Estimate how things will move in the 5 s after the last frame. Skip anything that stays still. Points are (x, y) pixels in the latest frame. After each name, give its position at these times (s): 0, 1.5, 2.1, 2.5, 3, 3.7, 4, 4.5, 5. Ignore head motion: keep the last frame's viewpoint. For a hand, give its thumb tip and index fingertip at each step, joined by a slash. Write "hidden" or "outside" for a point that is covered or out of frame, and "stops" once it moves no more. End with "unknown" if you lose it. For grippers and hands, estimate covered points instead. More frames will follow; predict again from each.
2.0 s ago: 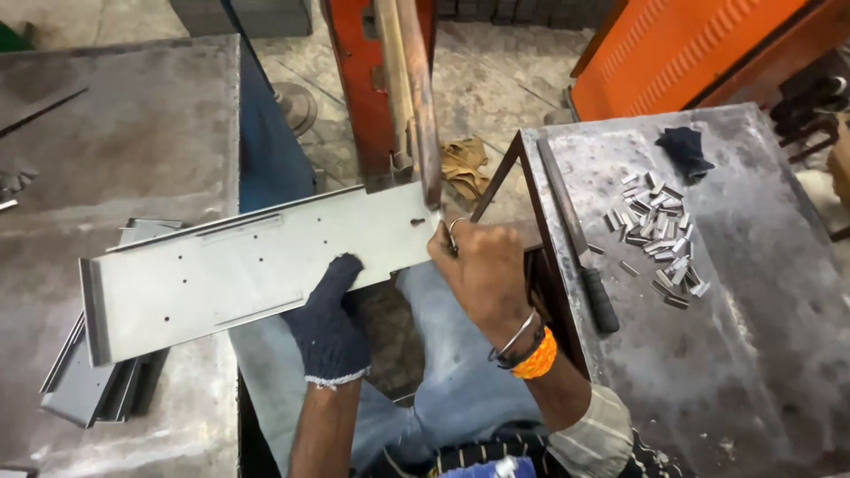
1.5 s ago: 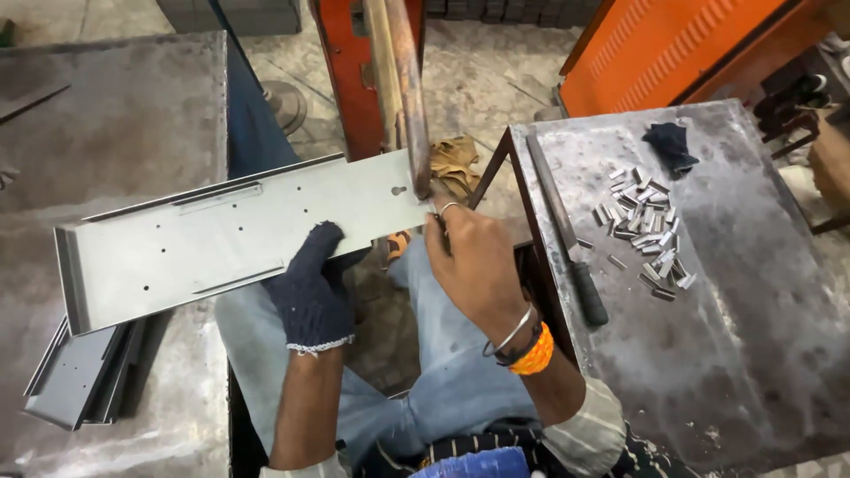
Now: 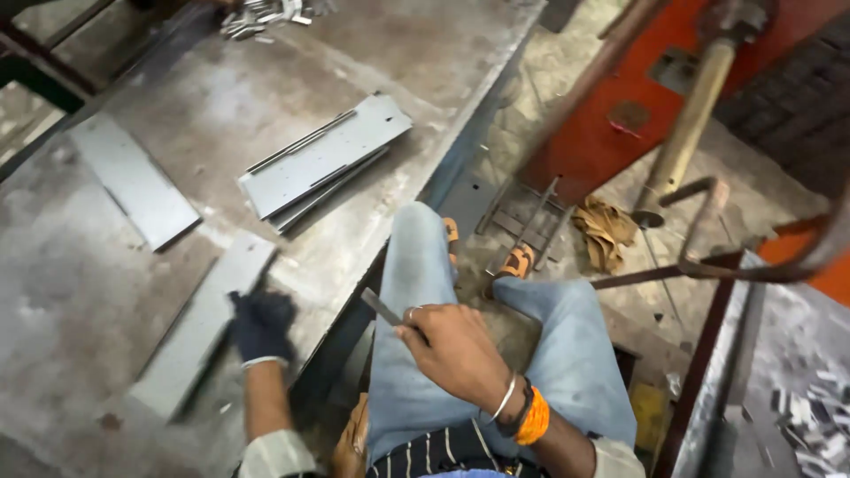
grey sheet-metal plate with keyhole: (202, 325) (266, 263) stops
grey sheet-metal plate with keyhole: (325, 157) (520, 247) (687, 369) (688, 361) (684, 363) (694, 366) (702, 365) (685, 346) (615, 300)
flat metal gauge strip: (382, 308) (688, 344) (801, 464) (783, 440) (773, 436) (757, 460) (780, 435) (846, 440) (825, 410)
small metal channel clip: hidden hidden hidden hidden hidden (783, 459) (789, 443) (838, 424) (823, 381)
left hand: (241, 294)/(263, 292) (467, 260)/(474, 259) (583, 371)/(600, 365) (584, 357)/(596, 349) (583, 362)/(595, 352) (596, 346)/(599, 345) (599, 358)/(605, 347) (587, 362)/(601, 349) (551, 340)/(569, 327)
right hand: (395, 336)/(412, 343) (700, 356)/(683, 359) (804, 474)/outside (777, 444)/(785, 451) (767, 437)/(775, 450) (771, 452)/(773, 452) (777, 441)/(784, 446) (830, 433)/outside (814, 400)/outside

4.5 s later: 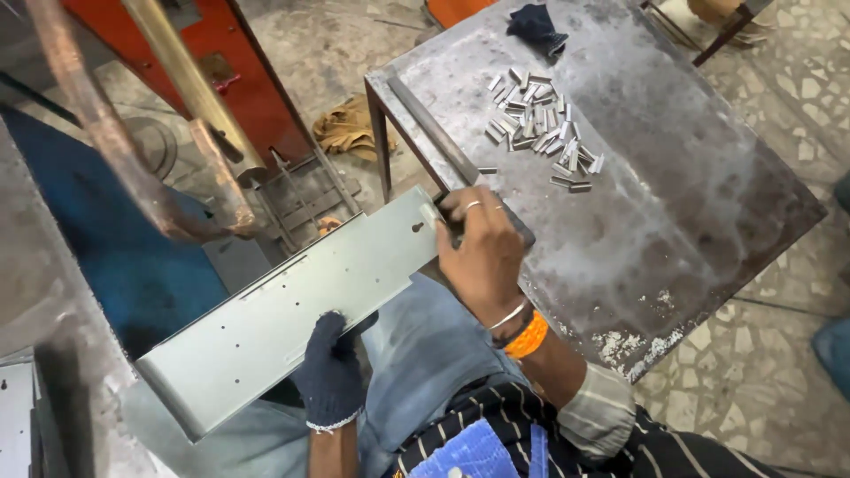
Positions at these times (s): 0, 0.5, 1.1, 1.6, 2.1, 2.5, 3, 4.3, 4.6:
grey sheet-metal plate with keyhole: (292, 312) (150, 407) outside outside outside outside outside outside outside
grey sheet-metal plate with keyhole: (16, 418) (16, 418) (16, 418) (16, 418) (16, 418) (16, 418) (16, 418) (16, 418) outside
flat metal gauge strip: (445, 216) (366, 261) (285, 299) (262, 296) (261, 295) (255, 298) (266, 297) outside outside
small metal channel clip: (430, 214) (341, 247) (255, 282) (227, 276) (231, 278) (236, 257) (248, 242) hidden hidden
left hand: (345, 335)/(335, 320) (291, 375)/(281, 357) (232, 406)/(225, 380) (202, 398)/(185, 375) (196, 386)/(191, 365) (178, 372)/(163, 346) (172, 358)/(176, 334) outside outside/(62, 472)
right hand: (438, 222)/(447, 205) (357, 262)/(347, 221) (271, 300)/(262, 261) (240, 294)/(231, 259) (236, 295)/(266, 294) (234, 300)/(255, 293) (246, 296)/(275, 298) outside outside

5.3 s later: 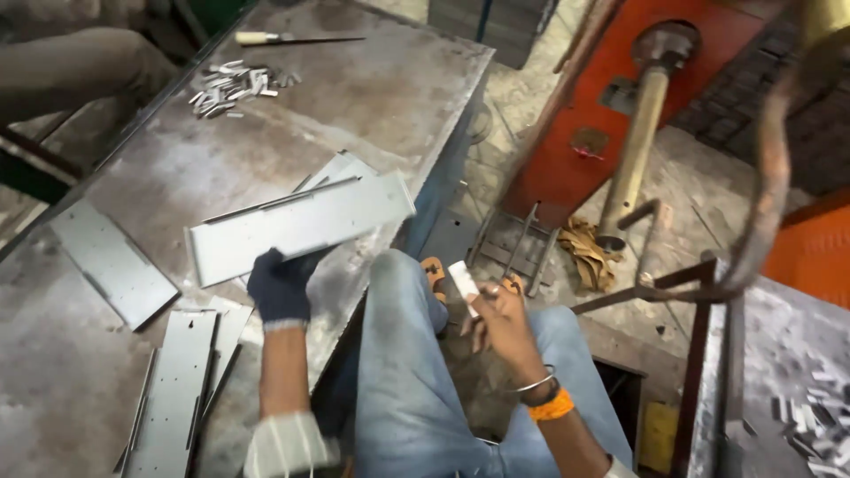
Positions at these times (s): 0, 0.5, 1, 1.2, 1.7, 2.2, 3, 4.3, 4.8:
grey sheet-metal plate with keyhole: (300, 226) (770, 378) outside outside outside outside outside outside outside
flat metal gauge strip: (465, 284) (607, 333) (703, 408) (719, 414) (716, 403) (766, 420) (774, 431) (758, 424) (765, 395)
small metal channel clip: hidden hidden hidden hidden hidden (780, 408) (809, 436) (756, 397) (763, 377)
left hand: (280, 250)/(286, 240) (474, 295)/(472, 274) (514, 342)/(530, 327) (519, 349)/(539, 332) (522, 361)/(538, 331) (474, 373)/(476, 350) (537, 339)/(534, 331) (556, 377)/(561, 359) (545, 374)/(577, 355)
right hand: (471, 294)/(462, 291) (605, 343)/(597, 348) (712, 407)/(691, 419) (726, 415)/(706, 425) (734, 411)/(712, 412) (785, 426)/(786, 422) (800, 430)/(793, 430) (755, 415)/(771, 410) (755, 399)/(778, 382)

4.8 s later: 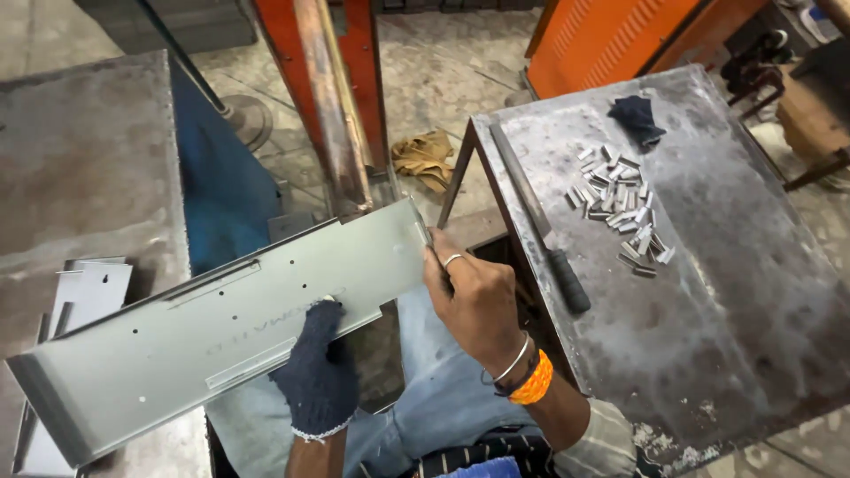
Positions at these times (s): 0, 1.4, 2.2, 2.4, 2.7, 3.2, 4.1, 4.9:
grey sheet-metal plate with keyhole: (228, 325) (105, 306) (32, 382) outside outside outside outside outside
grey sheet-metal plate with keyhole: (90, 292) (90, 292) (90, 292) (90, 292) (90, 292) (90, 292) (22, 396) (164, 342)
flat metal gauge strip: (430, 247) (383, 237) (349, 284) (282, 297) (164, 416) outside (184, 443) (349, 272)
small metal channel clip: (420, 235) (373, 209) (331, 240) (267, 272) hidden hidden hidden hidden
left hand: (329, 343)/(334, 310) (286, 290)/(279, 260) (254, 326)/(247, 308) (215, 370)/(201, 354) outside outside (104, 372)/(136, 361) (195, 341)/(200, 329)
right hand: (426, 256)/(432, 231) (375, 233)/(384, 238) (328, 280)/(338, 261) (268, 307)/(288, 292) (190, 422)/(211, 411) outside/(186, 470) (196, 458)/(204, 438) (353, 274)/(350, 282)

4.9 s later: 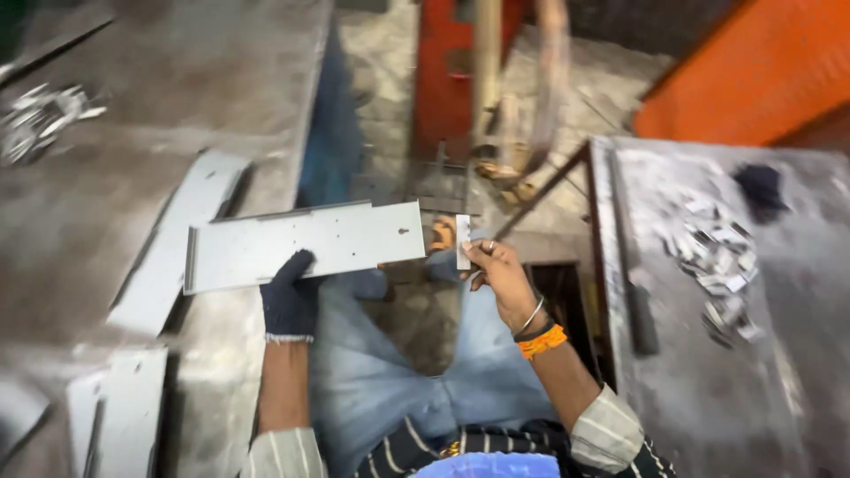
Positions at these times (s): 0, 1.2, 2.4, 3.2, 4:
grey sheet-metal plate with keyhole: (305, 247) (502, 244) (613, 255) (586, 242) (483, 268)
flat metal gauge strip: (464, 242) (544, 255) hidden (657, 237) (610, 273)
small metal channel clip: hidden hidden (694, 252) (666, 250) (600, 248)
left hand: (297, 258)/(302, 249) (365, 266)/(372, 256) (449, 279)/(450, 267) (459, 287)/(458, 265) (428, 318)/(428, 300)
right hand: (467, 245)/(460, 251) (547, 262)/(538, 269) (688, 255)/(694, 256) (656, 250)/(664, 248) (603, 265)/(613, 252)

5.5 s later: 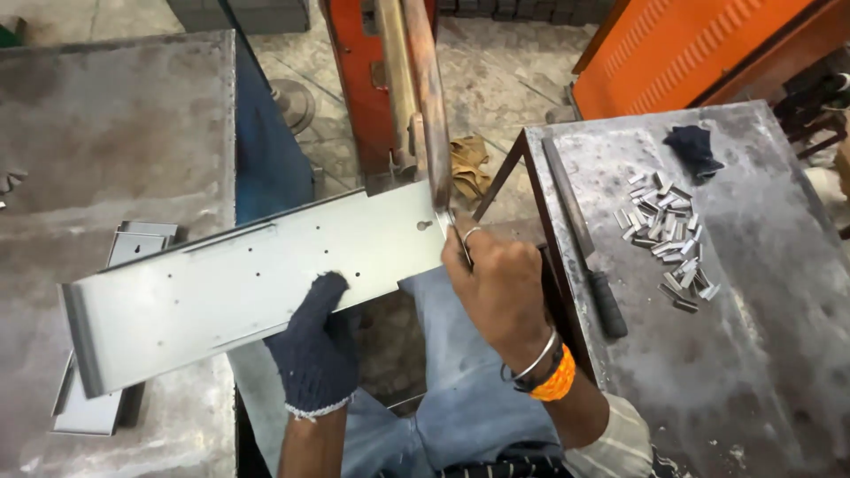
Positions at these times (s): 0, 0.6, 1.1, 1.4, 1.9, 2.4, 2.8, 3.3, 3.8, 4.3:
grey sheet-metal plate with keyhole: (259, 281) (242, 262) (219, 285) (108, 416) outside outside stops
grey sheet-metal plate with keyhole: (90, 409) (90, 409) (90, 409) (90, 409) (90, 409) (90, 409) outside outside outside (223, 327)
flat metal gauge strip: (461, 246) (453, 237) (431, 261) (335, 286) (265, 352) (271, 335) (295, 326) (305, 321) (327, 298) (416, 261)
small metal channel clip: (444, 222) (430, 200) (412, 212) (320, 255) hidden hidden hidden hidden hidden hidden
left hand: (337, 306)/(334, 283) (337, 298)/(321, 261) (318, 303)/(307, 275) (253, 359)/(238, 342) outside (147, 420)/(172, 414) (113, 376)/(139, 367) (76, 402)/(88, 386) (174, 378)/(161, 367) (297, 332)/(290, 312)
right hand: (442, 239)/(461, 255) (442, 239)/(454, 248) (412, 253)/(415, 218) (323, 294)/(335, 279) (280, 363)/(294, 354) (287, 350)/(297, 346) (308, 340)/(316, 338) (319, 336)/(326, 336) (343, 314)/(344, 311) (425, 260)/(421, 276)

